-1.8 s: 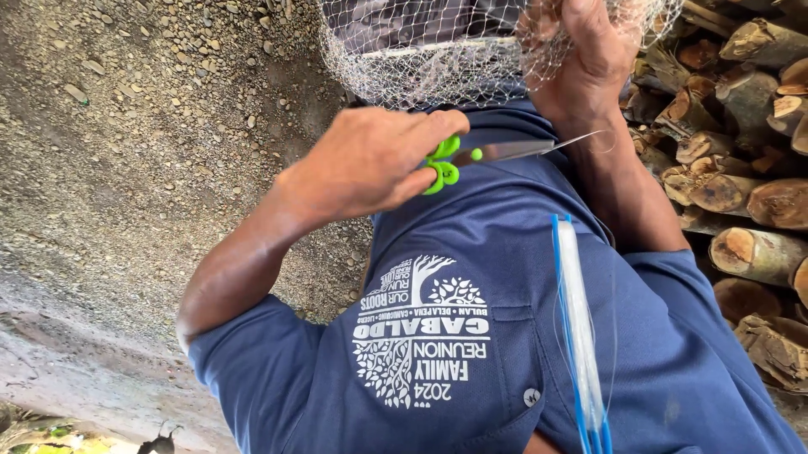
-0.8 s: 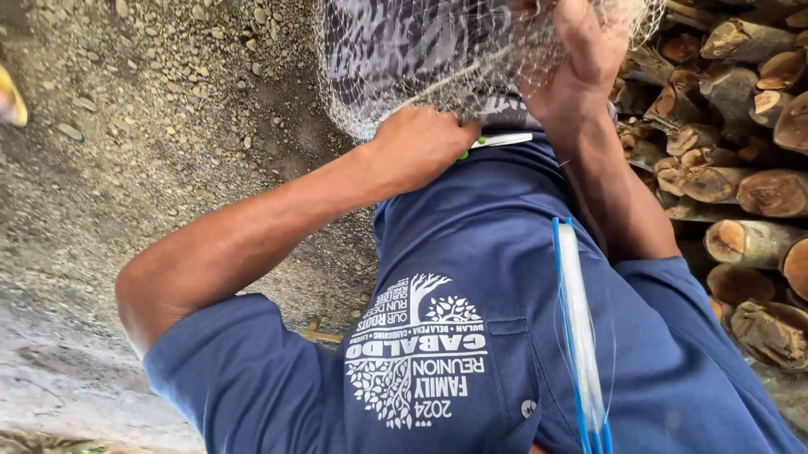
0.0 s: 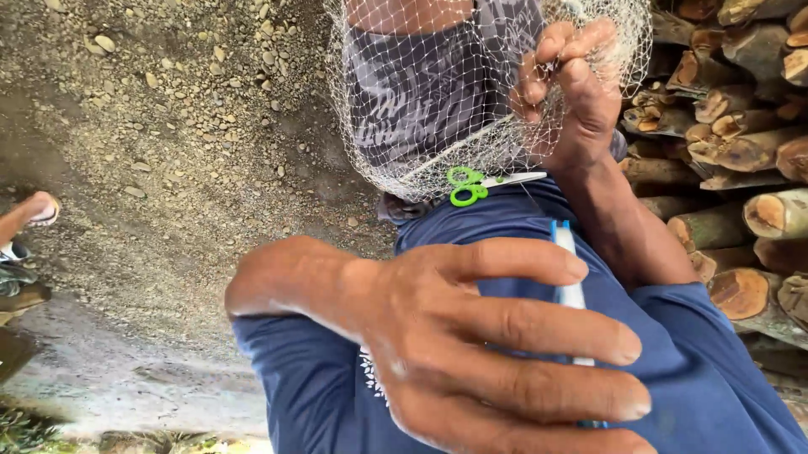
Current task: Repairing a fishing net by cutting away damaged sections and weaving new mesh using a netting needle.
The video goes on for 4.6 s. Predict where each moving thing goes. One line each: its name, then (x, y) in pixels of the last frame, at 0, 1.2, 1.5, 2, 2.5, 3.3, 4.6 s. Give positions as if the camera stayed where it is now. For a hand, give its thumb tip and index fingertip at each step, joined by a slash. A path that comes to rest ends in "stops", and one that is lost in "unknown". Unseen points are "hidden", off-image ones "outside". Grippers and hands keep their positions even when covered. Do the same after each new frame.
blue netting needle: (576, 322) (511, 133) (584, 143) (618, 237) (632, 246) (709, 255) (500, 187)
white fishing net: (492, 95) (519, 129) (507, 123) (504, 143) (503, 142) (498, 143) (540, 140)
left hand: (560, 452)/(633, 440) (542, 160)/(539, 107) (606, 196)/(631, 194) (640, 314)/(661, 310) (660, 314)/(679, 306) (717, 309)/(751, 300) (556, 211)/(551, 187)
right hand: (570, 65)/(571, 57) (580, 122)/(563, 122) (561, 142)/(522, 125) (571, 143)/(558, 135) (562, 147)/(552, 142) (530, 168)/(533, 148) (526, 171)/(536, 150)

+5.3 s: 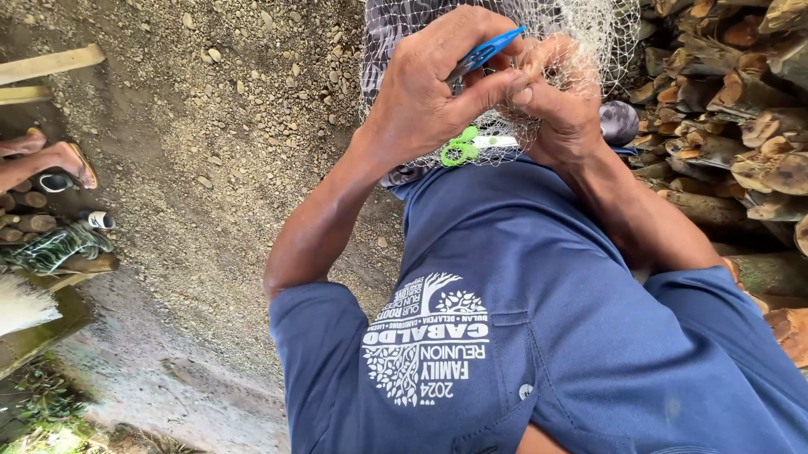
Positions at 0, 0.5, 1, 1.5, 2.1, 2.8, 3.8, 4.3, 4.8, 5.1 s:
blue netting needle: (477, 57) (480, 68) (472, 75) (482, 72) (518, 51) (518, 44) (555, 26) (584, 162) (432, 62) (487, 156)
white fishing net: (530, 63) (531, 64) (521, 63) (513, 61) (536, 25) (511, 49) (547, 37) (502, 47) (506, 44) (497, 58)
left hand: (527, 74)/(518, 43) (521, 70)/(516, 51) (489, 73)/(498, 48) (508, 75)/(498, 52) (545, 56)/(562, 16) (491, 47)/(522, 12) (553, 49)/(563, 20) (601, 190)/(631, 171) (478, 81)/(479, 65) (507, 168)/(525, 158)
right hand: (515, 96)/(529, 72) (523, 89)/(532, 73) (535, 78)/(538, 77) (528, 80)/(527, 75) (522, 62)/(504, 52) (524, 61)/(519, 73) (506, 68)/(494, 42) (507, 74)/(514, 67) stops

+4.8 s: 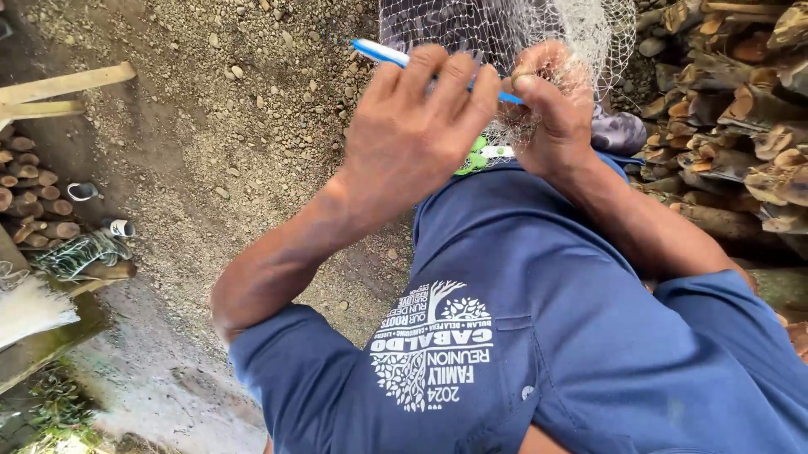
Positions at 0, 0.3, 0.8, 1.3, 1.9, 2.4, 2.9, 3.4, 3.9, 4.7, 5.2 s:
blue netting needle: (438, 73) (491, 162) (412, 268) (452, 241) (466, 252) (514, 211) (442, 100) (445, 86) (485, 83) (485, 140) (463, 115)
white fishing net: (511, 57) (503, 70) (503, 83) (493, 94) (496, 91) (497, 90) (501, 85) (503, 84) (508, 64) (500, 74) (499, 72)
left hand: (482, 91)/(483, 75) (511, 174)/(528, 164) (417, 260)/(443, 254) (474, 232)/(495, 215) (491, 230)/(530, 210) (567, 219)/(555, 159) (474, 93)/(484, 83) (479, 76)/(488, 71) (534, 103)/(538, 47) (541, 175)/(550, 167) (504, 137)/(515, 127)
right hand: (519, 83)/(526, 80) (514, 86)/(522, 80) (510, 99)/(518, 88) (505, 111)/(514, 101) (516, 106)/(523, 94) (542, 91)/(527, 93) (548, 67)/(535, 84) (544, 67)/(535, 92) (517, 90)/(485, 66) (520, 78)/(506, 89) (521, 77)/(507, 87)

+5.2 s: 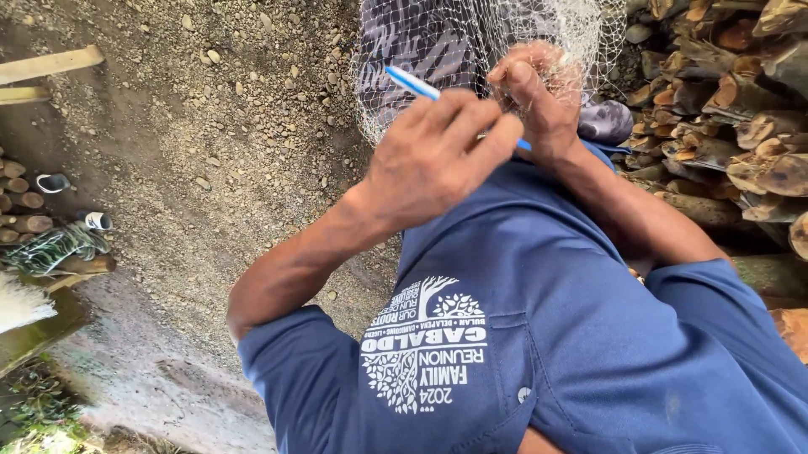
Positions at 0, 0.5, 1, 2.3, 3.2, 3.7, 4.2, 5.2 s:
blue netting needle: (457, 108) (489, 221) (436, 159) (417, 161) (413, 149) (408, 168) (338, 188) (359, 152)
white fishing net: (492, 61) (489, 80) (487, 79) (483, 87) (481, 88) (481, 88) (482, 88) (493, 84)
left hand: (500, 132)/(511, 121) (501, 253)/(522, 255) (474, 138)/(463, 99) (456, 145)/(472, 141) (454, 135)/(471, 136) (445, 155)/(455, 122) (392, 164)/(411, 162) (398, 124)/(412, 117)
right hand: (516, 67)/(501, 77) (502, 102)/(504, 86) (502, 105)/(506, 86) (480, 122)/(491, 107) (478, 113)/(490, 100) (481, 106)/(490, 100) (480, 110)/(485, 105) (561, 53)/(544, 58)

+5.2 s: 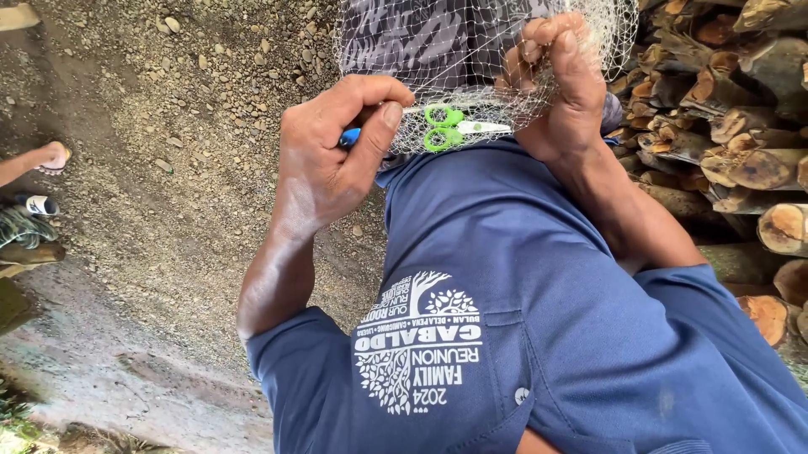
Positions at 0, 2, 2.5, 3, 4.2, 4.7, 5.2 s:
blue netting needle: (350, 136) hidden (452, 13) (467, 54) (411, 81) (454, 124) (415, 50)
white fishing net: (489, 66) (495, 60) (519, 54) (503, 38) (492, 43) (490, 44) (501, 47)
right hand: (563, 35)/(543, 40) (510, 67)/(515, 44) (506, 58)/(512, 41) (502, 57)/(525, 40) (479, 76)/(497, 48) (484, 83)/(496, 56) (467, 72)/(484, 64)

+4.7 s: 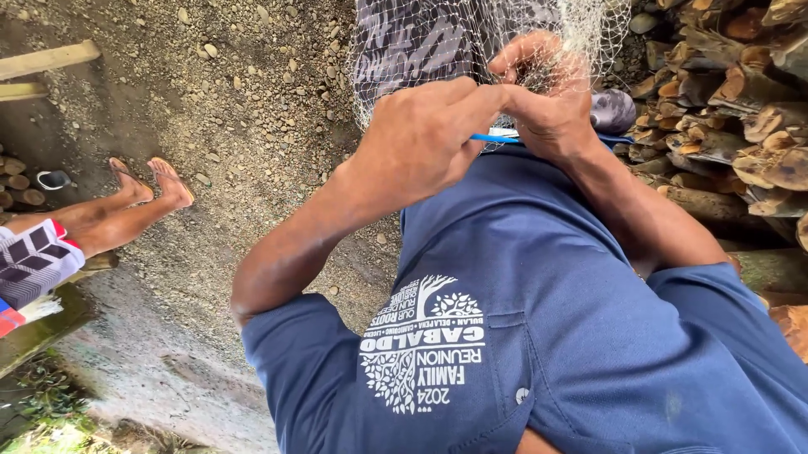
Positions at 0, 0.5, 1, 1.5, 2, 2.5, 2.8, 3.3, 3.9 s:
blue netting needle: (461, 135) (417, 67) (420, 59) (484, 186) (483, 165) (436, 96) (421, 69) (423, 60) (469, 59)
white fishing net: (495, 57) (504, 60) (500, 57) (483, 58) (482, 46) (479, 36) (478, 35) (476, 30) (468, 24)
left hand: (470, 131)/(496, 108) (465, 67)/(473, 82) (469, 58)/(477, 74) (506, 145)/(518, 118) (548, 149)/(526, 68) (459, 94)/(479, 45) (461, 63)/(462, 49) (447, 55)/(466, 45) (526, 85)/(525, 29)
right hand: (494, 94)/(503, 68) (475, 85)/(492, 76) (488, 85)/(504, 67) (502, 90)/(518, 78) (555, 67)/(522, 56) (546, 46)/(518, 62) (543, 46)/(517, 54) (538, 44)/(518, 53) (519, 69)/(515, 74)

